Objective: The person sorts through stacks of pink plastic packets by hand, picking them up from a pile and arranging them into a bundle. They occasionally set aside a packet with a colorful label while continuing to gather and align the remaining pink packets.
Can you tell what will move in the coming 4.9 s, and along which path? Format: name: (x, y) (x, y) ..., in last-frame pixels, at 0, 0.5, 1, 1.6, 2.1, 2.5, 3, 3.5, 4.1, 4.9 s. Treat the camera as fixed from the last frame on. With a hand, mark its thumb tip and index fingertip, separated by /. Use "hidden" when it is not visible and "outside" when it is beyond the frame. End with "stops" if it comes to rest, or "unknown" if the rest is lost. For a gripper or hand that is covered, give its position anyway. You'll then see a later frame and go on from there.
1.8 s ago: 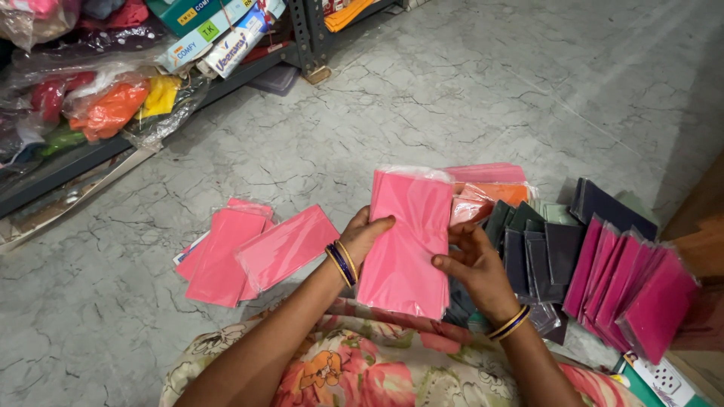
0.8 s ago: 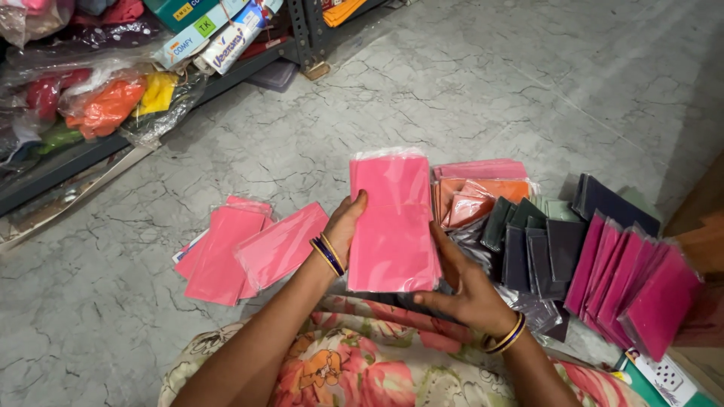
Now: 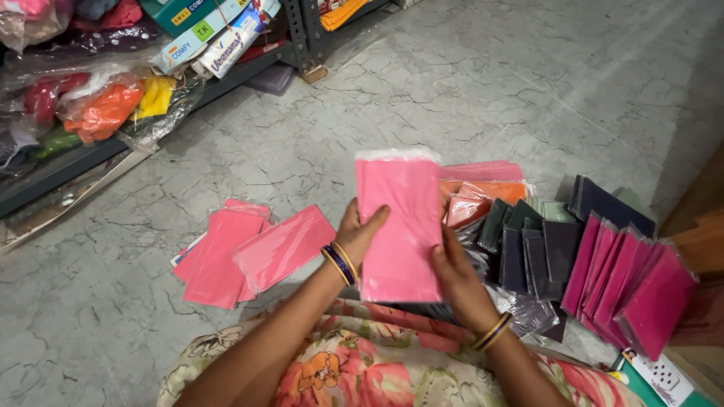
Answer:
bundle of pink plastic packets: (399, 227) (415, 226) (392, 233) (404, 238) (405, 242) (413, 241) (412, 245) (414, 244) (420, 244) (427, 244)
left hand: (389, 205)/(369, 194) (402, 217)/(396, 198) (374, 249)/(370, 208) (384, 257)/(378, 214) (380, 268)/(381, 219) (399, 261)/(400, 232) (409, 263)/(424, 206) (413, 253)/(427, 207) (421, 248)/(424, 209) (423, 252)/(430, 226)
right hand: (432, 249)/(433, 223) (438, 244)/(446, 229) (411, 265)/(419, 244) (410, 257)/(422, 235) (415, 255)/(428, 227) (435, 238)/(444, 216) (418, 256)/(445, 203) (426, 245)/(436, 215) (436, 238)/(444, 209) (438, 240)/(450, 217)

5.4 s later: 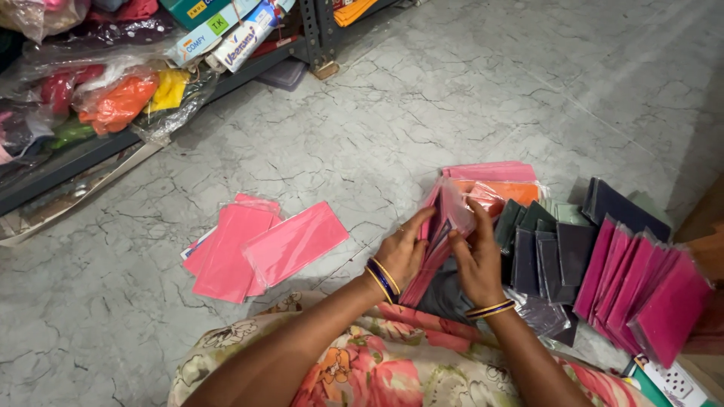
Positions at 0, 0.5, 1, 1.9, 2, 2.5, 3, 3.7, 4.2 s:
bundle of pink plastic packets: (437, 240) (431, 233) (430, 235) (434, 232) (433, 235) (428, 225) (422, 250) (397, 217) (393, 209)
left hand: (424, 241)/(427, 206) (424, 234)/(423, 230) (424, 234)/(422, 230) (430, 247)/(424, 231) (434, 254)/(423, 217) (419, 242)/(408, 218) (396, 211)/(407, 211) (361, 180)/(387, 187) (362, 180)/(381, 176)
right hand: (452, 233)/(466, 205) (442, 233)/(447, 219) (440, 233)/(444, 220) (438, 240)/(458, 200) (441, 241)/(460, 200) (452, 234)/(464, 204) (468, 224)/(445, 229) (420, 287)/(437, 217) (405, 281)/(436, 216)

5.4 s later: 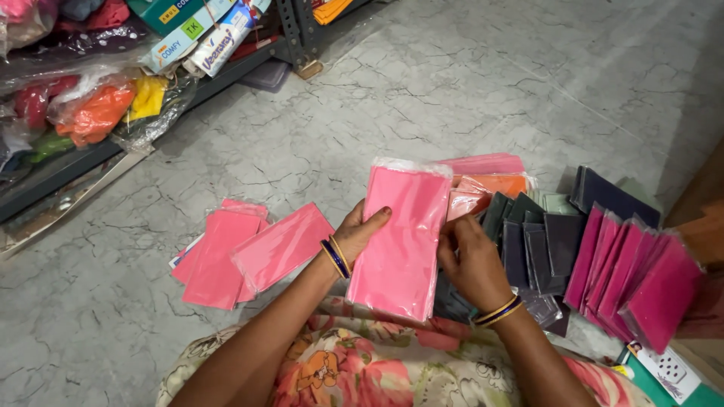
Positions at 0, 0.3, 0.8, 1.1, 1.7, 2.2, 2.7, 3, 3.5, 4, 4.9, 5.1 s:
bundle of pink plastic packets: (402, 240) (397, 238) (399, 235) (418, 242) (439, 231) (457, 221) (448, 218) (444, 200) (455, 208) (461, 206) (457, 188) (449, 184)
single pink plastic packet: (282, 246) (282, 246) (282, 246) (282, 246) (302, 244) (343, 189) (415, 199) (370, 228) (375, 254) (363, 197) (413, 218) (414, 227)
left hand: (387, 211)/(390, 201) (383, 207)/(388, 207) (382, 205)/(382, 203) (406, 225)/(398, 210) (308, 250)/(287, 223) (322, 181)/(316, 166) (401, 213)/(380, 200) (448, 252)/(448, 231) (373, 260)/(342, 235) (350, 202)/(350, 196) (392, 224)/(384, 227) (396, 237)/(385, 229)
right hand: (440, 238)/(446, 233) (437, 245)/(442, 239) (446, 227)/(432, 228) (439, 234)/(428, 240) (464, 223)/(448, 227) (475, 219)/(466, 220) (463, 220)/(489, 199) (460, 217)/(487, 189) (474, 215)/(501, 193) (476, 215)/(508, 190) (448, 210)/(473, 179) (447, 214)/(461, 185)

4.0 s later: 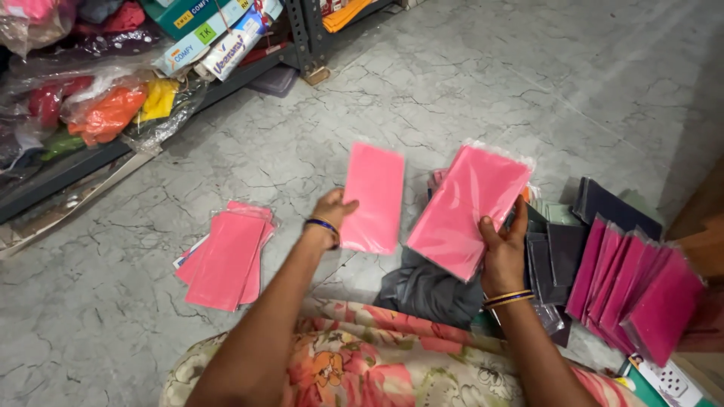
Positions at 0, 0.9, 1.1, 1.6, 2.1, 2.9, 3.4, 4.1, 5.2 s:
bundle of pink plastic packets: (469, 210) (466, 193) (459, 188) (394, 230) (383, 214) (419, 193) (406, 190) (430, 217) (431, 217)
single pink plastic packet: (372, 198) (423, 220) (424, 228) (428, 247) (456, 273) (447, 300) (434, 281) (435, 300) (431, 301)
left hand: (358, 202)/(358, 197) (400, 226)/(391, 228) (405, 238)/(393, 230) (398, 239)/(401, 226) (374, 222)/(373, 190) (395, 234)/(403, 199) (402, 236)/(397, 193) (410, 256)/(417, 212) (411, 260)/(419, 222)
right hand: (484, 220)/(517, 196) (457, 214)/(483, 184) (456, 218)/(471, 189) (450, 231)/(442, 214) (474, 242)/(463, 236) (452, 245)/(442, 260) (458, 237)/(448, 246) (440, 249)/(441, 239) (430, 266)/(428, 232)

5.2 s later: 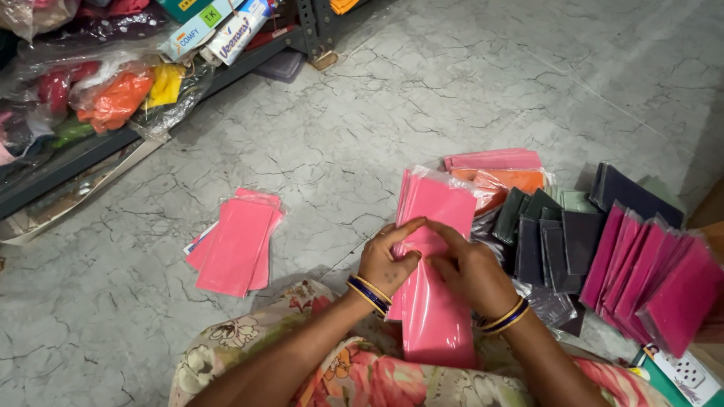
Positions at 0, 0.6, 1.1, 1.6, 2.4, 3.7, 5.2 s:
bundle of pink plastic packets: (434, 210) (447, 213) (441, 203) (434, 197) (420, 209) (449, 283) (409, 248)
single pink plastic packet: (436, 296) (441, 297) (435, 285) (429, 277) (426, 302) (449, 285) (409, 250)
left hand: (415, 255)/(423, 216) (421, 262)/(429, 216) (428, 262)/(425, 216) (413, 248)/(412, 210) (380, 209)/(409, 217) (411, 224)/(422, 212) (390, 215)/(391, 211)
right hand: (434, 260)/(432, 226) (446, 239)/(454, 242) (469, 225)/(475, 226) (497, 211)/(495, 202) (465, 228)/(465, 227) (504, 208)/(497, 202) (457, 234)/(450, 221)

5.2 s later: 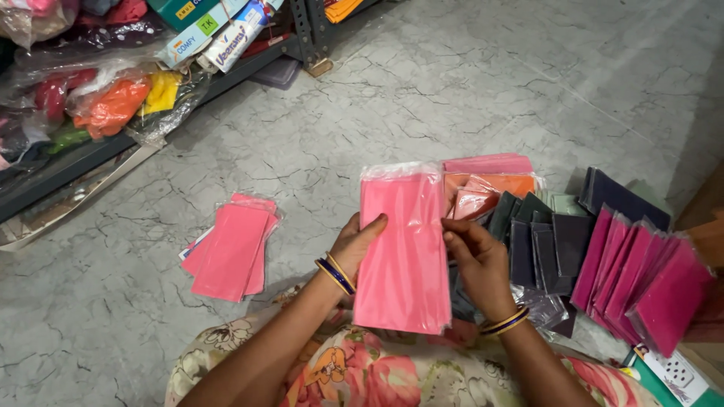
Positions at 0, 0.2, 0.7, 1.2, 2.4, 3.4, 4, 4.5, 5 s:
bundle of pink plastic packets: (403, 249) (399, 252) (395, 241) (391, 236) (381, 214) (420, 217) (418, 219) (421, 226) (408, 220)
left hand: (383, 217)/(385, 213) (385, 220)/(387, 215) (379, 211)/(388, 212) (367, 201)/(387, 206) (345, 187)/(373, 187) (385, 206)/(388, 187) (384, 215)/(375, 187) (385, 219)/(380, 193) (379, 217)/(391, 203)
right hand: (449, 235)/(443, 222) (446, 239)/(445, 233) (447, 245)/(446, 243) (432, 265)/(432, 216) (410, 269)/(427, 214) (457, 231)/(434, 233) (466, 230)/(444, 233) (467, 221)/(440, 227) (453, 231)/(438, 235)

